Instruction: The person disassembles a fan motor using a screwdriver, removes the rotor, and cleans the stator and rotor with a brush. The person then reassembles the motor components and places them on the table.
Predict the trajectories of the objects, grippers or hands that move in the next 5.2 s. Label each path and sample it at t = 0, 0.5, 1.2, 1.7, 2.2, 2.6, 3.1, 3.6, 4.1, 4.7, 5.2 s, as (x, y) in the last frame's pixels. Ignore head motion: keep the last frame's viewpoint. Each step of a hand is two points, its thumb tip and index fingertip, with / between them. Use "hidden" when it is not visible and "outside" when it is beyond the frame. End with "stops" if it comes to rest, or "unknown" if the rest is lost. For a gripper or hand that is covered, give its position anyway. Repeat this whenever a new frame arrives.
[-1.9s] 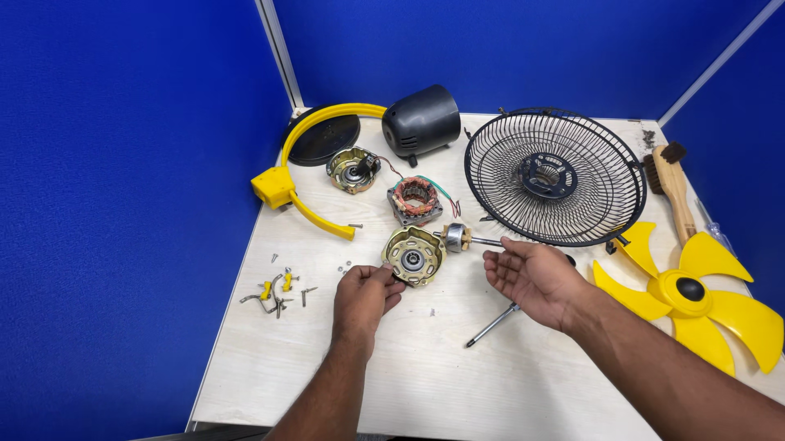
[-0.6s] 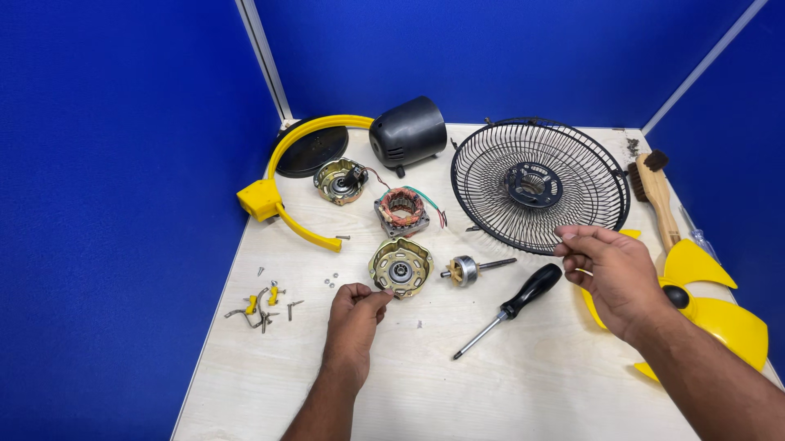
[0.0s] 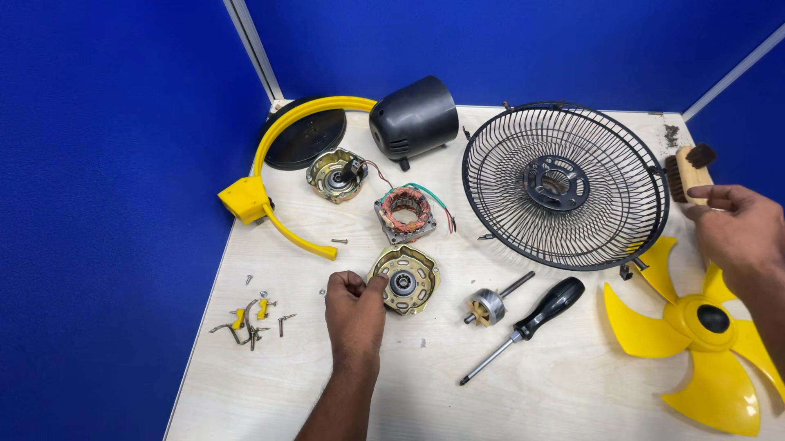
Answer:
brass-colored motor end cap: (404, 281) (404, 281) (375, 275) (368, 243) (366, 235) (364, 226) (364, 221) (367, 208) (396, 227) (402, 227) (385, 222)
wooden brush: (695, 181) (709, 169) (425, 268) (401, 250) (439, 219) (423, 249) (431, 231) (440, 251) (423, 231) (427, 205) (447, 209)
left hand: (382, 275)/(368, 286) (377, 277)/(377, 289) (352, 257)/(362, 245) (319, 198)/(373, 203) (334, 185)/(375, 199) (341, 174)/(360, 186) (338, 173)/(360, 179) (344, 178)/(356, 170) (344, 185)/(389, 189) (346, 184)/(402, 186) (340, 189)/(385, 189)
right hand: (690, 210)/(696, 195) (698, 212)/(692, 187) (467, 305)/(444, 248) (444, 309)/(419, 253) (482, 251)/(463, 220) (462, 276)/(441, 242) (468, 264)/(449, 234) (472, 266)/(449, 258) (443, 266)/(438, 244) (455, 244)/(442, 216) (473, 245)/(461, 213)

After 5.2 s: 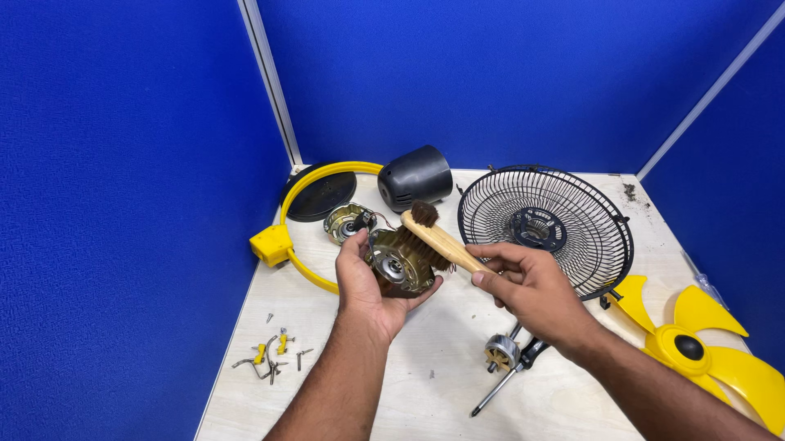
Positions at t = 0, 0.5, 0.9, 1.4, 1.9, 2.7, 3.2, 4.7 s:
brass-colored motor end cap: (397, 262) (404, 265) (405, 268) (394, 254) (392, 248) (399, 240) (397, 258) (417, 260)
wooden brush: (451, 249) (438, 266) (435, 271) (465, 239) (446, 256) (465, 232) (445, 246) (447, 233)
left hand: (361, 233)/(397, 235) (372, 221)/(404, 231) (370, 226)/(404, 237) (366, 226)/(400, 228) (361, 215)/(400, 225) (366, 214)/(385, 224) (377, 228)/(393, 234) (383, 228)/(413, 230)
right hand: (474, 279)/(463, 253) (454, 294)/(450, 265) (459, 298)/(445, 273) (496, 267)/(480, 243) (467, 281)/(461, 255) (481, 276)/(475, 240) (468, 285)/(457, 253) (458, 272)/(456, 241)

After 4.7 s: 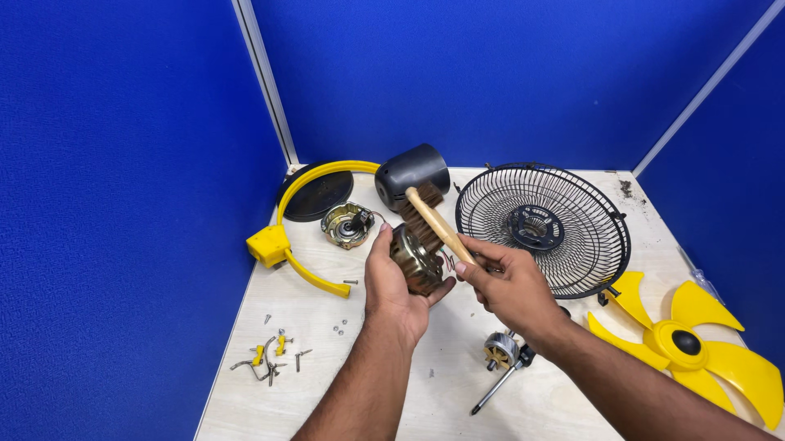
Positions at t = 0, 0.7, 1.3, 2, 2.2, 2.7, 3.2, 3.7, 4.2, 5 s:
brass-colored motor end cap: (416, 260) (388, 238) (344, 233) (413, 259) (403, 250) (390, 244) (386, 248) (364, 240) (355, 245) (393, 256)
wooden brush: (445, 233) (446, 245) (421, 275) (439, 238) (444, 239) (446, 226) (442, 225) (437, 258) (435, 276) (434, 261)
left hand: (381, 228)/(412, 230) (346, 234)/(374, 224) (309, 229)/(345, 212) (371, 231)/(405, 225) (358, 227)/(389, 216) (350, 222)/(384, 213) (347, 226)/(380, 216) (325, 222)/(366, 212) (318, 228)/(353, 219) (352, 215)/(384, 215)
right hand: (457, 272)/(454, 240) (456, 283)/(455, 254) (440, 316)/(434, 278) (446, 275)/(447, 239) (459, 282)/(454, 246) (463, 257)/(455, 229) (467, 260)/(453, 231) (472, 277)/(449, 256) (469, 296)/(444, 281) (447, 297)/(446, 257)

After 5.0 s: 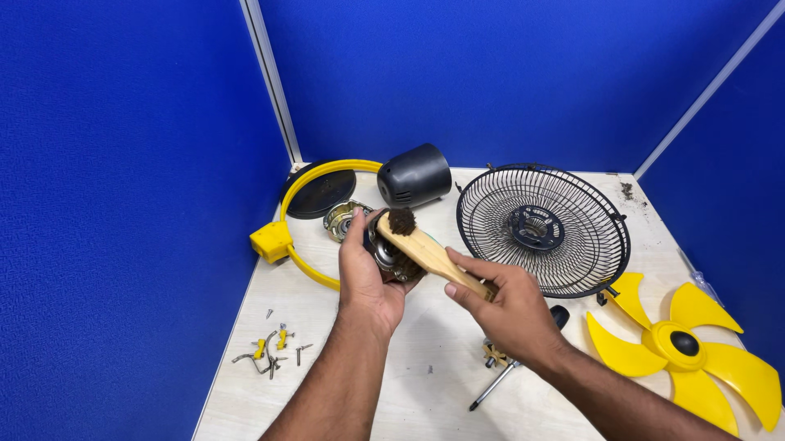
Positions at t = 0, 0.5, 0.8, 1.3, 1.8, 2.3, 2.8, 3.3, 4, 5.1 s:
brass-colored motor end cap: (392, 251) (400, 263) (405, 280) (403, 334) (422, 321) stops
wooden brush: (433, 257) (461, 255) (464, 321) (510, 323) (507, 307) (497, 279) (465, 234) (477, 235) (499, 224) (504, 201)
copper-wound stator with wires: (414, 250) (414, 250) (414, 250) (414, 250) (414, 250) (411, 252) (416, 221) (429, 215) (439, 227) (417, 211)
left hand: (352, 211)/(384, 212) (380, 218)/(399, 229) (389, 251)/(399, 249) (389, 316)/(385, 316) (414, 304)/(392, 281) (424, 282)/(386, 240) (431, 255)/(399, 213) (454, 245)/(416, 203) (460, 256)/(422, 211) (447, 223)/(412, 202)
right hand: (446, 293)/(445, 254) (490, 280)/(474, 250) (498, 342)/(466, 334) (529, 352)/(510, 342) (526, 341)/(509, 327) (510, 309)/(498, 295) (471, 264)/(475, 229) (504, 267)/(488, 239) (518, 260)/(505, 225) (512, 236)/(503, 202)

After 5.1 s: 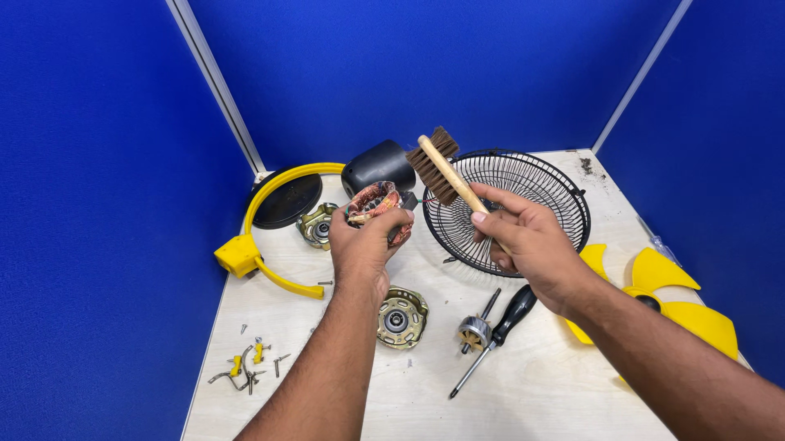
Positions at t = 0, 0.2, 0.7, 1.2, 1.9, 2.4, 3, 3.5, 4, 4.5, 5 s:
wooden brush: (461, 189) (426, 210) (436, 214) (414, 246) (407, 183) (427, 167) (416, 212) (424, 225) (439, 176) (435, 157) (427, 234)
copper-wound stator with wires: (377, 208) (369, 212) (362, 203) (352, 200) (353, 213) (366, 208) (346, 182) (359, 175) (336, 165) (345, 181) (352, 198)
left hand: (409, 216)/(374, 199) (394, 216)/(363, 203) (343, 175)/(352, 177) (330, 180)/(345, 186) (326, 173)/(346, 181) (320, 180)/(359, 186) (289, 162)/(348, 179) (319, 156)/(342, 160) (300, 142)/(309, 166) (300, 158)/(330, 160) (329, 158)/(340, 166)
right hand: (471, 222)/(461, 190) (443, 252)/(437, 209) (457, 253)/(446, 212) (446, 278)/(430, 242) (429, 219)/(417, 175) (449, 203)/(439, 163) (425, 255)/(426, 210) (421, 238)/(415, 228) (447, 191)/(425, 184) (455, 198)/(442, 162) (448, 233)/(423, 244)

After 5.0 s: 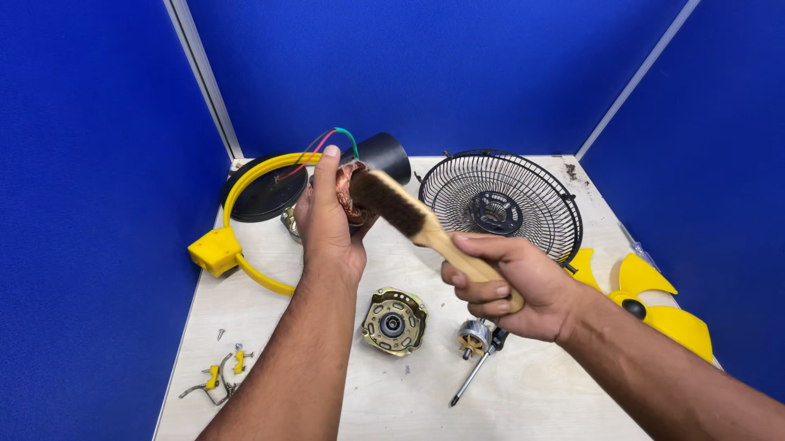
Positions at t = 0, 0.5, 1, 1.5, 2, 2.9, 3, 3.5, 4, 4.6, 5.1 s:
wooden brush: (434, 235) (429, 237) (423, 234) (421, 210) (398, 204) (406, 231) (420, 240) (440, 248) (502, 257) (522, 280) (572, 321)
copper-wound stator with wires: (353, 194) (359, 201) (357, 203) (358, 202) (346, 207) (360, 197) (356, 197) (375, 204) (379, 228) (382, 237) (378, 245)
left hand: (332, 150)/(340, 159) (339, 158)/(356, 170) (333, 158)/(357, 171) (339, 156)/(361, 173) (329, 168)/(350, 184) (344, 160)/(360, 167) (337, 160)/(357, 167) (362, 166)/(363, 176) (409, 247)/(367, 223) (405, 259)/(373, 239) (433, 289)/(424, 270)
right hand: (458, 235)/(429, 245) (448, 241)/(426, 237) (435, 254)/(418, 227) (447, 240)/(439, 204) (422, 239)/(409, 205) (430, 261)/(420, 232) (440, 257)/(419, 242) (461, 278)/(449, 248) (514, 284)/(508, 256) (540, 322)/(537, 285) (586, 352)/(565, 340)

